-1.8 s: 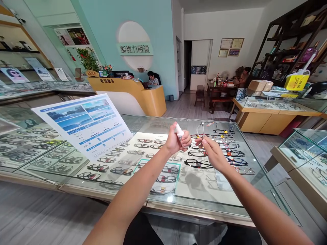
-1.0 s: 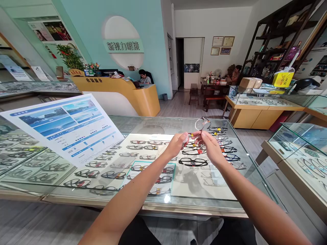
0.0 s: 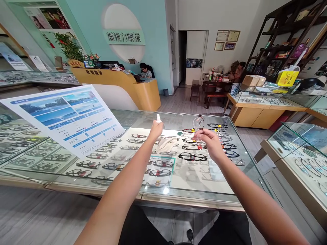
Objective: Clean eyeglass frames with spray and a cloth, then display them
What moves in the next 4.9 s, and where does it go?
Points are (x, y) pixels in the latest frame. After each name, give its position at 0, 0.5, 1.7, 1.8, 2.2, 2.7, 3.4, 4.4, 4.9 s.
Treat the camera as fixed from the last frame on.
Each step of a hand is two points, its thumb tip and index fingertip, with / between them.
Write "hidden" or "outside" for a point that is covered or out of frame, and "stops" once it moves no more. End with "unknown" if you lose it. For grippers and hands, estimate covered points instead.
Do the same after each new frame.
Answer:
round thin-rimmed eyeglasses: (199, 128) (199, 128) (194, 131) (193, 131) (193, 131) (193, 131) (196, 128) (206, 125) (201, 127)
beige cleaning cloth: (168, 145) (168, 145) hidden hidden hidden hidden (172, 147) (193, 138) (191, 140)
left hand: (162, 124)/(161, 124) (159, 117)/(150, 111) (190, 137)/(188, 138) (190, 137)/(188, 138) (189, 137)/(187, 137) (190, 137)/(187, 138) (173, 142)/(171, 139) (192, 130)/(193, 133) (196, 134)/(199, 137)
right hand: (198, 135)/(196, 138) (196, 136)/(196, 140) (194, 139)/(192, 140) (194, 140)/(192, 140) (194, 140)/(192, 142) (196, 136)/(198, 146) (197, 135)/(195, 143) (207, 126)/(197, 129) (201, 129)/(191, 129)

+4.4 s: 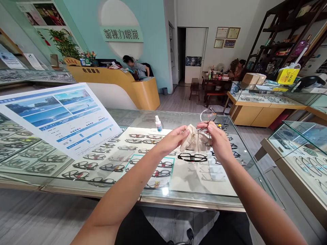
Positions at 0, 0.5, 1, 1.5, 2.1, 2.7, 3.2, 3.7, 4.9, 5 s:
round thin-rimmed eyeglasses: (206, 125) (201, 127) (198, 128) (195, 123) (199, 128) (200, 128) (199, 129) (198, 129) (200, 127) (196, 129)
beige cleaning cloth: (193, 139) (191, 141) (192, 141) (189, 138) (191, 141) (195, 144) (193, 142) (190, 143) (189, 134) (186, 131)
left hand: (192, 131)/(193, 134) (196, 135)/(199, 137) (199, 139)/(197, 142) (192, 130)/(190, 134) (195, 133)/(196, 132) (196, 132)/(199, 139) (199, 137)/(200, 137) (194, 131)/(196, 134) (182, 121)/(188, 129) (180, 118)/(187, 127)
right hand: (208, 126)/(197, 129) (201, 129)/(190, 129) (198, 131)/(187, 131) (192, 137)/(193, 143) (196, 132)/(193, 133) (197, 131)/(193, 132) (197, 132)/(194, 137) (194, 134)/(191, 138) (202, 128)/(197, 130) (198, 131)/(193, 134)

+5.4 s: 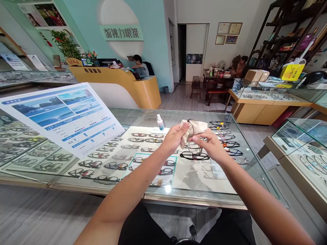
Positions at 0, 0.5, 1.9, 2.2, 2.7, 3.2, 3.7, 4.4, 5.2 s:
round thin-rimmed eyeglasses: (192, 133) (191, 131) (196, 124) (198, 123) (195, 128) (194, 128) (194, 129) (194, 121) (208, 77)
beige cleaning cloth: (193, 130) (193, 130) (184, 126) (185, 127) (173, 139) hidden hidden hidden (171, 142)
left hand: (188, 123)/(190, 133) (197, 132)/(192, 132) (175, 113)/(180, 119) (175, 114)/(181, 121) (178, 135)/(176, 136) (198, 139)/(192, 119) (199, 141)/(194, 123) (188, 126)/(178, 117) (204, 85)/(186, 72)
right hand: (191, 137)/(188, 141) (192, 138)/(191, 143) (201, 130)/(198, 137) (204, 129)/(200, 134) (206, 128)/(203, 135) (204, 134)/(204, 140) (205, 135)/(204, 142) (201, 132)/(209, 120) (222, 90)/(230, 80)

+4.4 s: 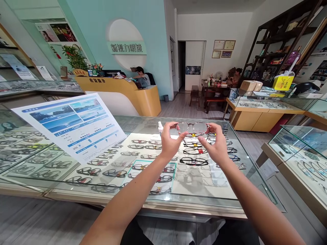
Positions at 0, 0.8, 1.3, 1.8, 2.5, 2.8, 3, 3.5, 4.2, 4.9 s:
round thin-rimmed eyeglasses: (193, 127) (203, 91) (206, 93) (203, 94) stops
left hand: (188, 132)/(178, 124) (201, 97)/(185, 87) (196, 101)/(189, 89) (194, 101)/(185, 90) (193, 102)/(185, 93) (194, 102)/(185, 93) stops
right hand: (199, 137)/(206, 126) (215, 101)/(222, 93) (218, 101)/(225, 92) (215, 103)/(221, 95) (215, 103)/(218, 95) stops

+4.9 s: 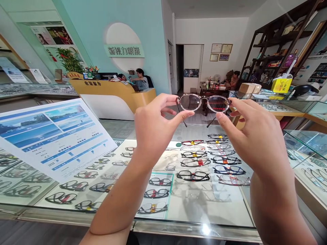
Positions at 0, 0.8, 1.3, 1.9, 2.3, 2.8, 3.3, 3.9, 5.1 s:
left hand: (193, 110)/(180, 102) (194, 111)/(182, 105) (194, 112)/(183, 105) (194, 112)/(183, 105) (196, 111)/(182, 104) (193, 107)/(179, 90) (192, 110)/(176, 87) (197, 112)/(182, 87) (195, 110)/(180, 89)
right hand: (221, 114)/(223, 104) (223, 114)/(224, 102) (224, 113)/(224, 103) (225, 113)/(225, 104) (223, 113)/(224, 104) (219, 111)/(220, 94) (233, 99)/(227, 94) (234, 98)/(231, 100) (229, 100)/(226, 96)

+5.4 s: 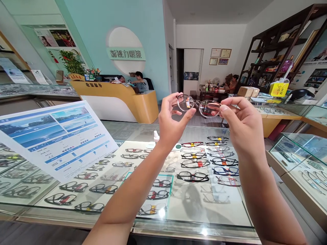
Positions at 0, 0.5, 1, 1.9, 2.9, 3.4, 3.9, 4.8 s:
round thin-rimmed eyeglasses: (198, 105) (205, 114) (201, 118) (197, 115) (192, 139) (191, 143) stops
shallow wooden counter drawer: (191, 232) (191, 232) (191, 232) (191, 232) (191, 232) (191, 232) (197, 238) outside
left hand: (195, 112)/(180, 94) (203, 118)/(194, 98) (201, 121)/(194, 100) (197, 115)/(194, 118) (189, 138)/(189, 139) (213, 242)/(211, 236) (165, 239)/(163, 242) outside
right hand: (221, 107)/(219, 105) (208, 115)/(206, 115) (203, 119)/(200, 122) (200, 120)/(196, 120) (210, 123)/(201, 120) (222, 125)/(208, 124) (238, 174)/(230, 180) (261, 216)/(257, 191)

